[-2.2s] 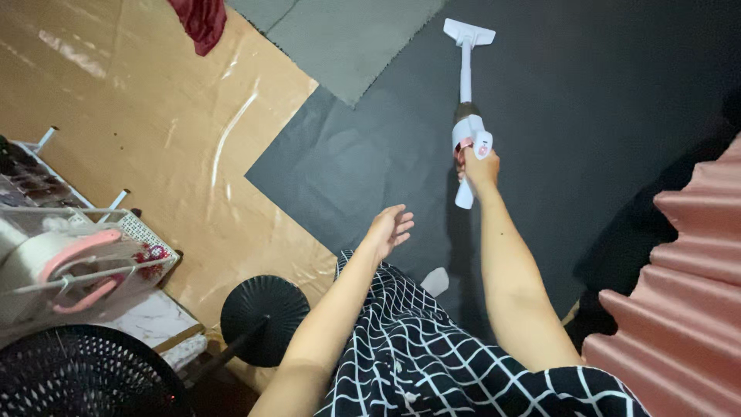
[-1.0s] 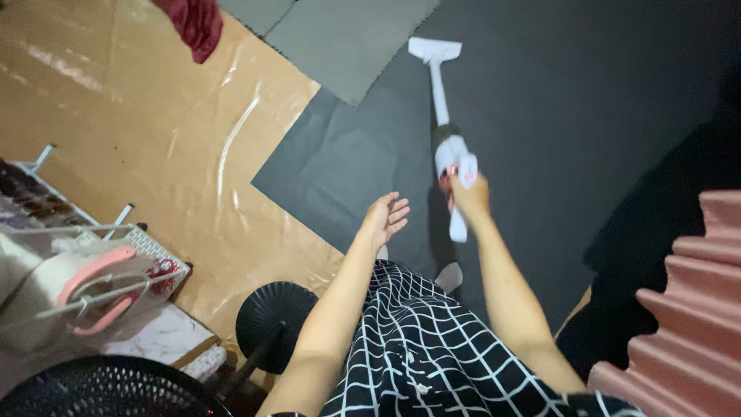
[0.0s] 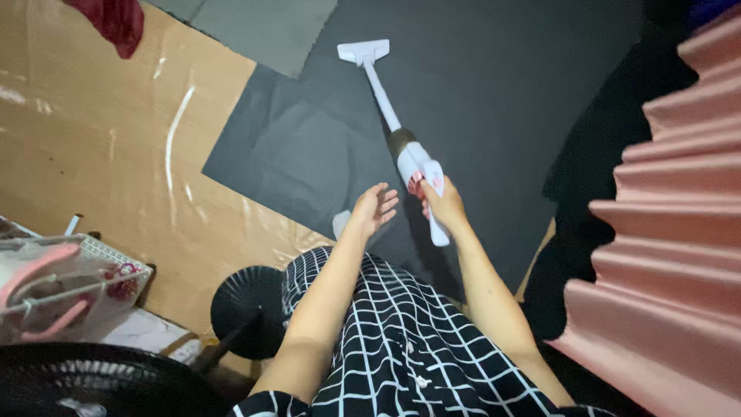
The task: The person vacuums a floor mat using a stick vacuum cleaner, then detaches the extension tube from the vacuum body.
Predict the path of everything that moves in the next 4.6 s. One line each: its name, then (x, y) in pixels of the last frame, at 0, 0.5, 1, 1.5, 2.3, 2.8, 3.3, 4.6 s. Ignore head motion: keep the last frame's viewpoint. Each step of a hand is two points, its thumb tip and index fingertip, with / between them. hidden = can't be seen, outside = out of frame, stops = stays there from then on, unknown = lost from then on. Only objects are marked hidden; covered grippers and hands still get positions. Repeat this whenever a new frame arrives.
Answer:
white stick vacuum cleaner: (402, 141) (419, 196) (413, 112) (416, 170) (431, 178) (446, 116) (435, 198) (476, 156)
left hand: (381, 186)/(387, 184) (394, 207)/(399, 207) (375, 181)/(384, 182) (392, 174)/(399, 178) (392, 182)/(398, 186) (384, 173)/(392, 177) (403, 184)/(409, 189) (406, 184)/(411, 190)
right hand: (424, 182)/(428, 183) (440, 242)/(447, 249) (422, 149)/(435, 154) (420, 226)/(429, 235) (428, 232)/(432, 240) (438, 151)/(441, 156) (421, 251)/(428, 258) (463, 194)/(470, 210)

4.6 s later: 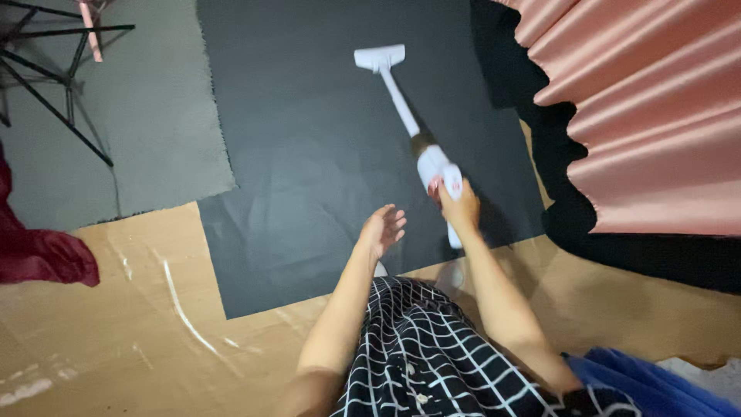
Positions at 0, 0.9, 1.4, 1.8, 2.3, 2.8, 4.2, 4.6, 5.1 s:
white stick vacuum cleaner: (423, 144) (463, 160) (511, 156) (541, 174) (553, 121) (578, 172) (513, 170) (535, 249) (476, 195)
left hand: (388, 207)/(395, 207) (403, 203)/(411, 202) (451, 210)/(455, 210) (477, 213)/(480, 213) (470, 223)/(471, 222) (505, 221)/(502, 219) (476, 267)/(477, 259) (497, 264)/(496, 255) (481, 286)/(478, 276)
right hand: (438, 181)/(453, 187) (479, 203)/(492, 207) (526, 198)/(537, 198) (562, 225)/(572, 228) (567, 148)/(575, 152) (594, 213)/(598, 218) (527, 193)/(529, 197) (584, 291)/(583, 288) (496, 213)/(498, 213)

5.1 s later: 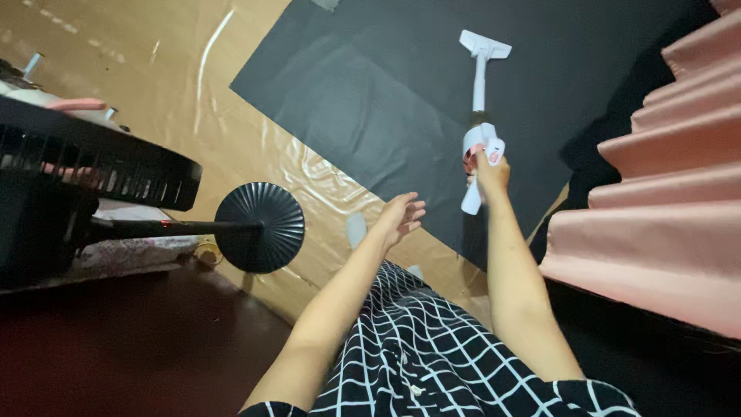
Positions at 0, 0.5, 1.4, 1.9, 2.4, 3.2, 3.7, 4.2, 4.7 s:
white stick vacuum cleaner: (479, 119) (445, 172) (421, 135) (435, 9) (443, 73) (396, 78) (380, 51) (370, 84) (339, 63)
left hand: (410, 195)/(416, 194) (409, 171)/(415, 172) (410, 114)/(419, 120) (389, 106)/(395, 108) (415, 88)/(420, 92) (368, 116)/(376, 118) (359, 112)/(368, 114) (351, 117)/(361, 119) (341, 122)/(350, 123)
right hand: (478, 150)/(479, 155) (452, 232)/(453, 237) (434, 187)/(434, 193) (444, 39)/(446, 51) (467, 122)/(472, 130) (417, 121)/(417, 124) (403, 85)/(405, 91) (411, 120)/(413, 124) (371, 94)/(375, 99)

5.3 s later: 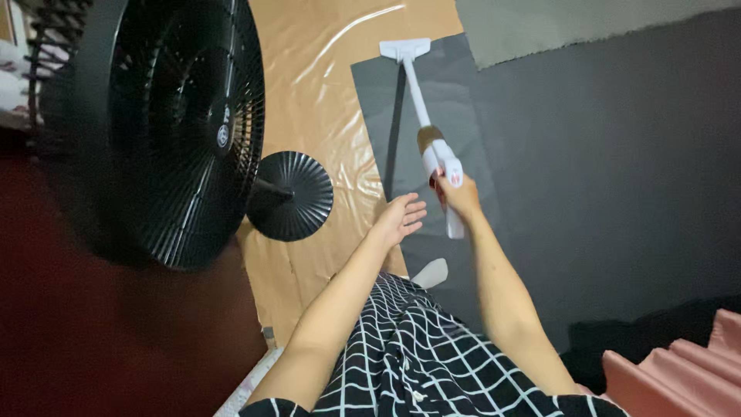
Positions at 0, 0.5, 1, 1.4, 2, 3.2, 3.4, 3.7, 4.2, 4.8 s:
white stick vacuum cleaner: (430, 137) (435, 204) (414, 137) (434, 229) (440, 170) (463, 244) (455, 265) (471, 214) (478, 228) (500, 209)
left hand: (410, 196)/(417, 195) (413, 193)/(420, 194) (406, 189)/(412, 189) (419, 207)/(426, 210) (395, 226)/(403, 226) (422, 248)/(428, 248) (428, 249)/(434, 251) (427, 234)/(432, 235) (434, 237)/(440, 240) (431, 240)/(437, 243)
right hand: (438, 173)/(440, 181) (460, 262)/(464, 260) (430, 176)/(434, 181) (449, 290)/(460, 288) (442, 204)/(455, 213) (450, 287)/(450, 297) (440, 325)/(443, 323) (458, 254)/(457, 250) (457, 270)/(458, 269) (482, 241)/(484, 250)

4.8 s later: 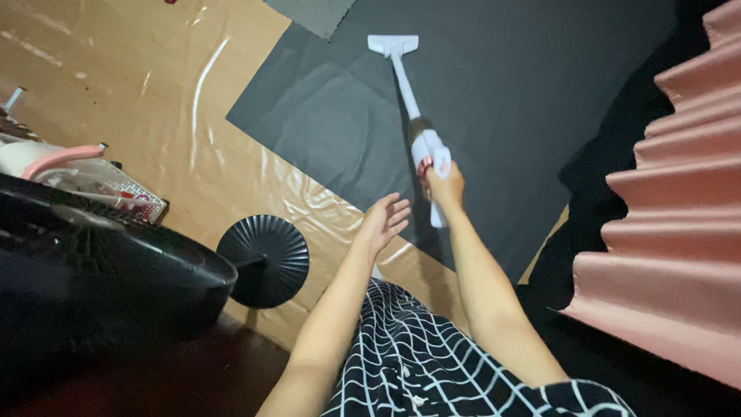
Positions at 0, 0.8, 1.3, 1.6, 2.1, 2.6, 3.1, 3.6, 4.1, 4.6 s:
white stick vacuum cleaner: (420, 127) (454, 270) (450, 184) (445, 262) (474, 213) (468, 282) (505, 228) (496, 319) (544, 260) (507, 331)
left hand: (391, 197)/(399, 196) (427, 268)/(433, 268) (387, 248)/(394, 249) (413, 258)/(418, 260) (398, 258)/(405, 260) (430, 272)/(435, 276) (414, 265)/(421, 268) (443, 286)/(449, 290) (425, 275)/(432, 277) (451, 293)/(454, 296)
right hand: (428, 164)/(437, 169) (462, 334)/(464, 337) (443, 216)/(450, 226) (432, 323)/(438, 328) (462, 250)/(473, 255) (445, 341)/(454, 342) (487, 265)/(496, 271) (477, 376)/(485, 378) (527, 291)/(528, 300) (479, 389)/(481, 390)

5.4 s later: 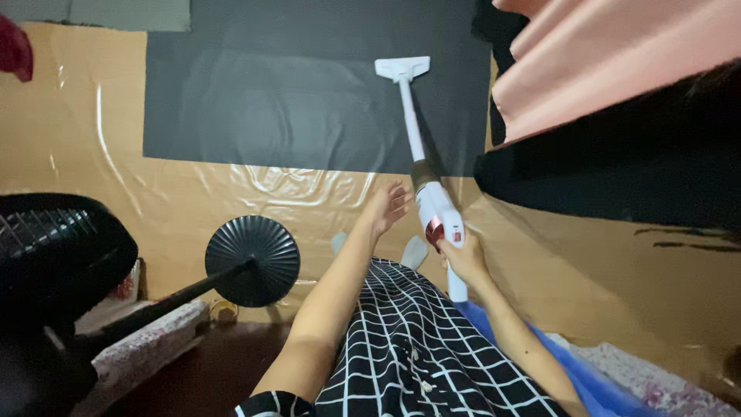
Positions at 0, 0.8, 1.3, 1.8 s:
white stick vacuum cleaner: (424, 174) (388, 174) (313, 117) (258, 79)
left hand: (395, 182)/(404, 183) (367, 181)/(375, 179) (319, 146)/(327, 142) (282, 120)/(289, 116)
right hand: (441, 242)/(443, 239) (445, 222)/(444, 215) (370, 144)/(366, 138) (318, 77)/(315, 78)

